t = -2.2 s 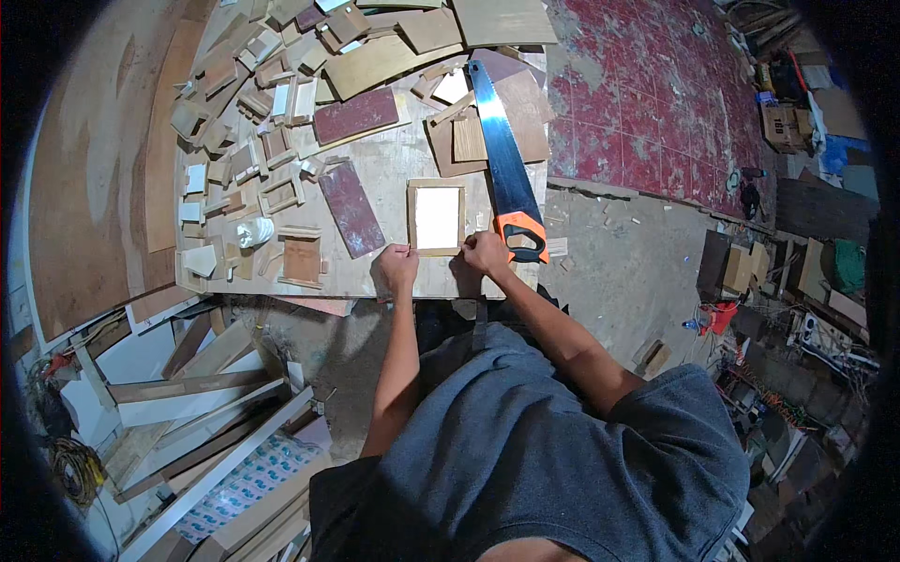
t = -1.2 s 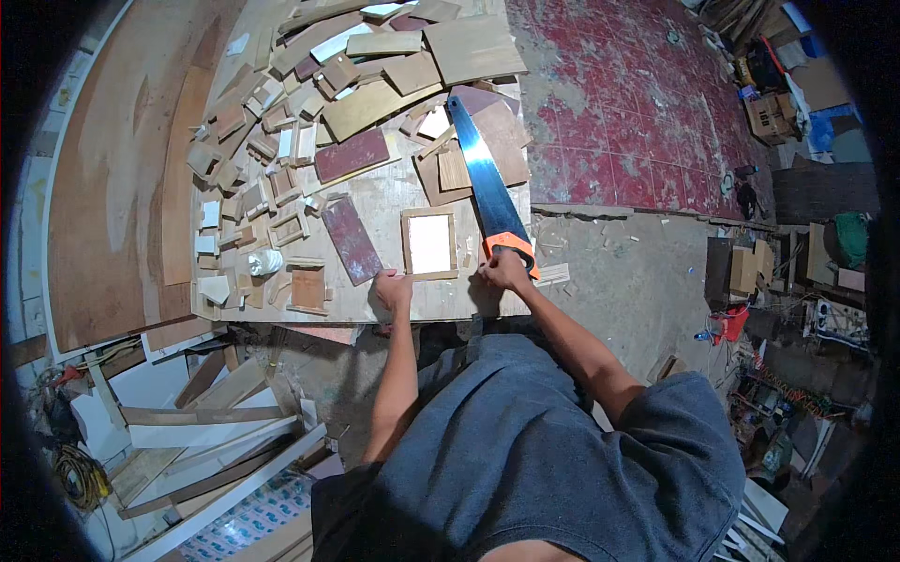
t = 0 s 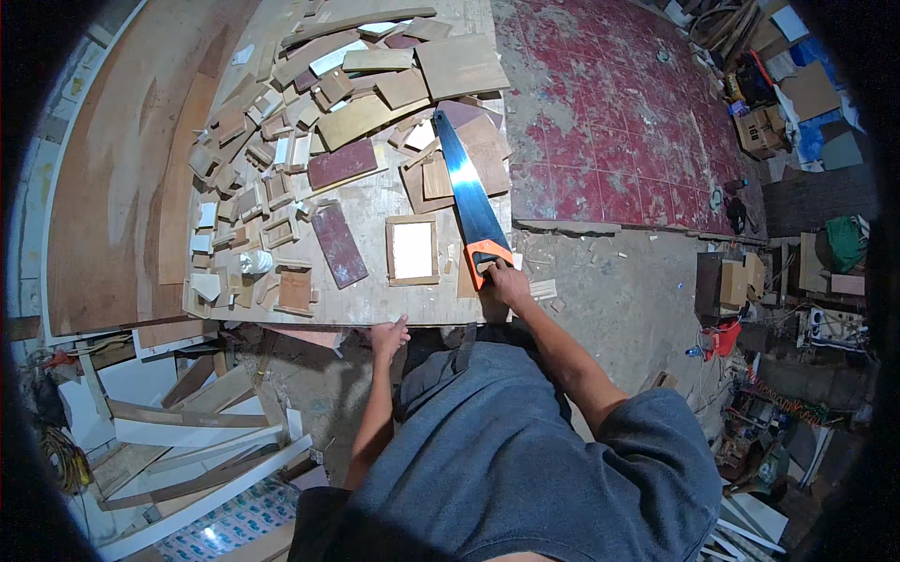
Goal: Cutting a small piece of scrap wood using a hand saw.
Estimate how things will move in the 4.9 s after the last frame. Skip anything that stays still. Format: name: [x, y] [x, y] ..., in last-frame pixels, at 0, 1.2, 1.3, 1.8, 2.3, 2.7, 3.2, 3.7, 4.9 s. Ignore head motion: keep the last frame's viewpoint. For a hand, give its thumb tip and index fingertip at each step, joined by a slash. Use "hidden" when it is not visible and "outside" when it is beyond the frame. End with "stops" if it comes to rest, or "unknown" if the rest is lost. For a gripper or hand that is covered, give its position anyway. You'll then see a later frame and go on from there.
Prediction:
hand saw with orange handle: [472, 208] [567, 225] [579, 229] [599, 284] [598, 245] [583, 250] [541, 250] [517, 263] [514, 257]
small rectangular plywood piece: [465, 278] [465, 278] [465, 278] [477, 268] [476, 268] [489, 266] stops
left hand: [406, 319]/[404, 332] [482, 301]/[473, 294] [483, 303]/[475, 296] [482, 300]/[478, 285] [495, 292]/[468, 266] [508, 289]/[483, 257] [503, 288]/[482, 257] [499, 287]/[487, 262] [497, 280]/[483, 253]
right hand: [499, 286]/[493, 272] [568, 298]/[574, 289] [574, 300]/[579, 295] [589, 329]/[587, 331] [603, 284]/[604, 287] [584, 291]/[584, 294] [536, 269]/[538, 271] [506, 276]/[512, 279] [501, 265]/[508, 269]

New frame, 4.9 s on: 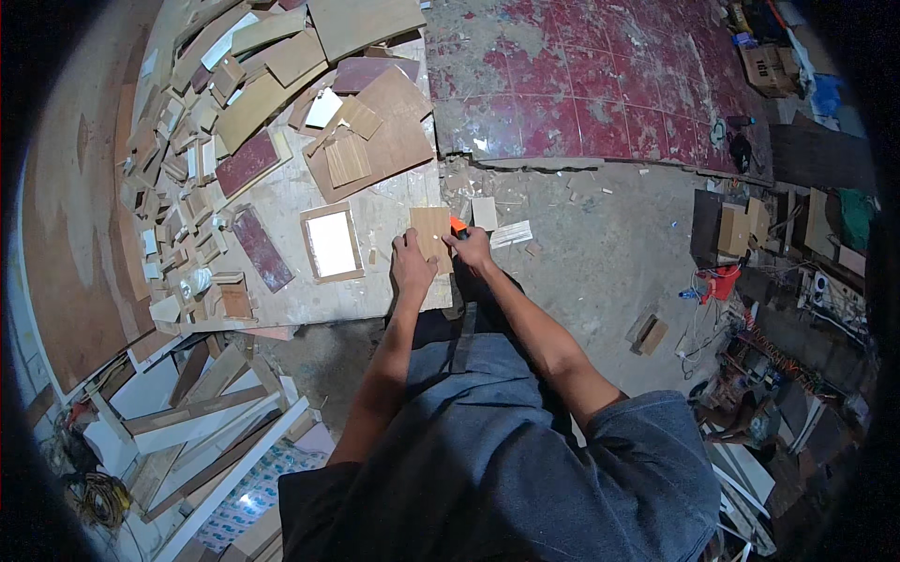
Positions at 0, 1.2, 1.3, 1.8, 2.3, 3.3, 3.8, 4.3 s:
hand saw with orange handle: [457, 226] [465, 224] [476, 220] [475, 217] [463, 227] [451, 222] [451, 212] [456, 212]
right hand: [443, 237]/[453, 238] [451, 234]/[462, 235] [465, 227]/[472, 237] [474, 259]/[487, 273] [456, 265]/[472, 279] [441, 253]/[451, 260] [437, 238]/[448, 248] [450, 241]/[462, 252]

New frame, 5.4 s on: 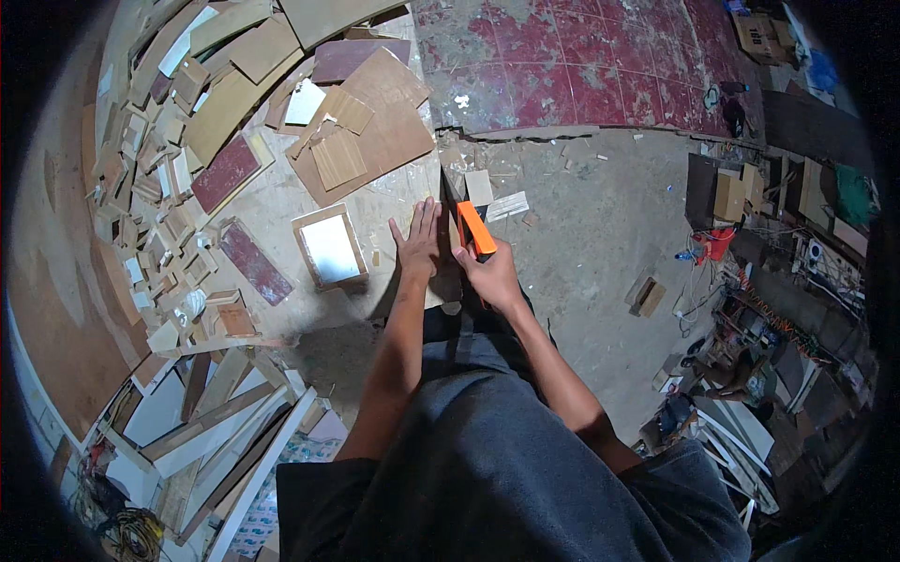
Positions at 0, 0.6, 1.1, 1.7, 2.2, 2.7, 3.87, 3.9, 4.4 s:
hand saw with orange handle: [461, 215] [466, 219] [460, 216] [466, 234] [461, 213] [472, 235] [480, 259] [480, 259] [467, 242]
left hand: [427, 262]/[436, 203] [452, 235]/[438, 200] [454, 234]/[438, 206] [454, 236]/[440, 201] [450, 237]/[429, 202] [442, 236]/[432, 200] [439, 240]/[436, 201] [438, 240]/[435, 201] [447, 241]/[436, 199]
right hand: [456, 248]/[470, 257] [460, 255]/[473, 263] [448, 242]/[463, 248] [453, 279]/[463, 278] [447, 246]/[458, 249] [464, 268]/[480, 278] [478, 285]/[493, 295] [479, 286]/[495, 298] [461, 266]/[473, 273]

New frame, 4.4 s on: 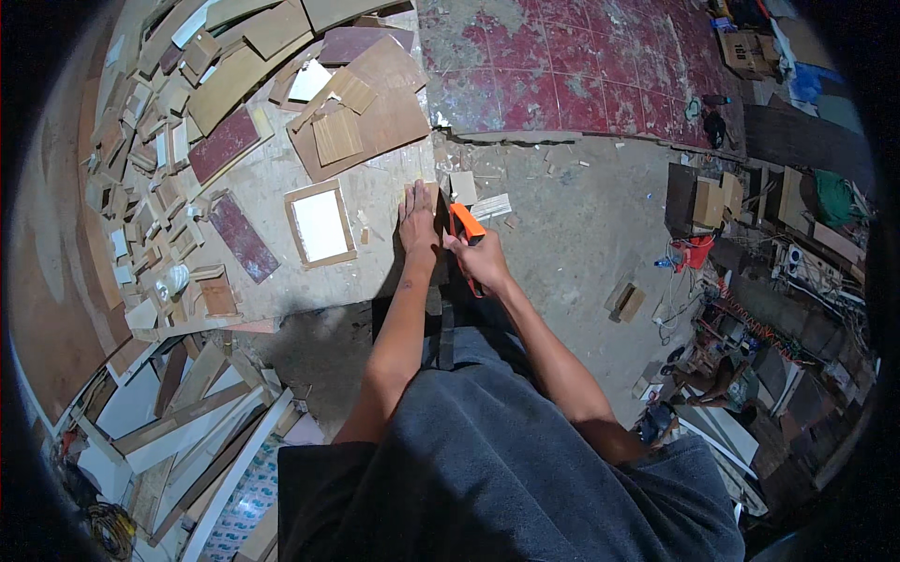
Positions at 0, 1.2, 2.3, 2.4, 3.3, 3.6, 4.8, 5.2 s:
hand saw with orange handle: [456, 219] [462, 228] [453, 201] [452, 202] [458, 193] [454, 189] [456, 199] [475, 190]
right hand: [450, 242]/[461, 250] [455, 245]/[468, 255] [437, 207]/[443, 215] [436, 208]/[444, 217] [443, 203]/[447, 205] [442, 205]/[448, 204] [442, 208]/[444, 209] [461, 193]/[467, 204]

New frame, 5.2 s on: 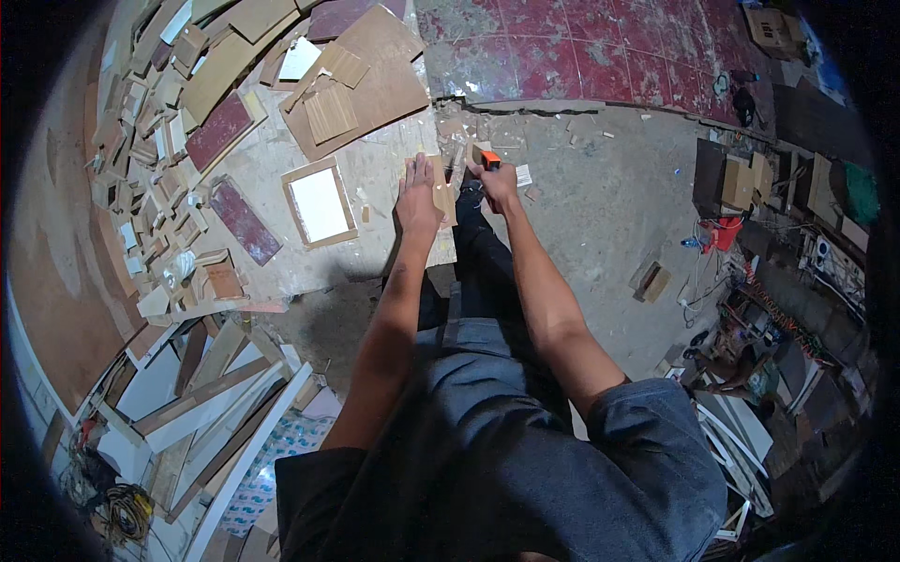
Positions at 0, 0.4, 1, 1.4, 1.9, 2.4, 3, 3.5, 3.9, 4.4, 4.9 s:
hand saw with orange handle: [488, 160] [491, 189] [468, 204] [466, 200] [470, 204] [463, 209] [471, 226] [464, 215] [468, 231] [478, 233] [494, 217]
right hand: [473, 164]/[479, 175] [487, 215]/[498, 230] [463, 240]/[480, 256] [457, 222]/[471, 238] [463, 219]/[472, 230] [456, 230]/[465, 244] [466, 256]/[475, 270] [455, 235]/[465, 245] [461, 258]/[471, 272] [471, 250]/[481, 266] [486, 246]/[498, 261]

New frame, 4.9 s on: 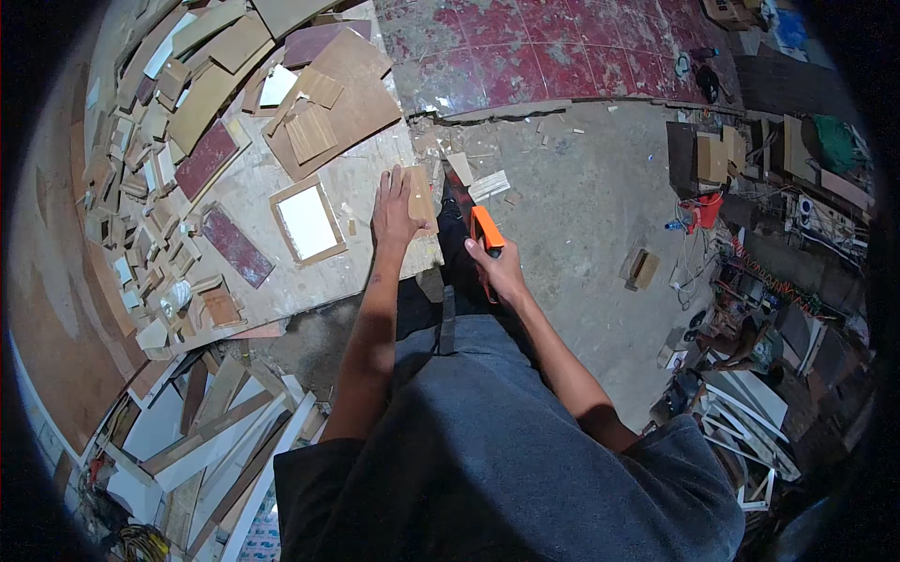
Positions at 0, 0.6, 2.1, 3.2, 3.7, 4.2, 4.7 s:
hand saw with orange handle: [471, 215] [442, 190] [439, 175] [435, 196] [432, 180] [436, 185] [432, 189]
left hand: [426, 226]/[406, 171] [417, 222]/[404, 173] [409, 209]/[404, 177] [417, 217]/[403, 174] [424, 214]/[408, 171] [408, 225]/[405, 174] [418, 220]/[408, 175]
right hand: [467, 243]/[481, 256] [437, 232]/[458, 239] [448, 214]/[458, 215] [442, 224]/[446, 217] [430, 205]/[437, 201] [438, 210]/[442, 202] [437, 221]/[443, 214]

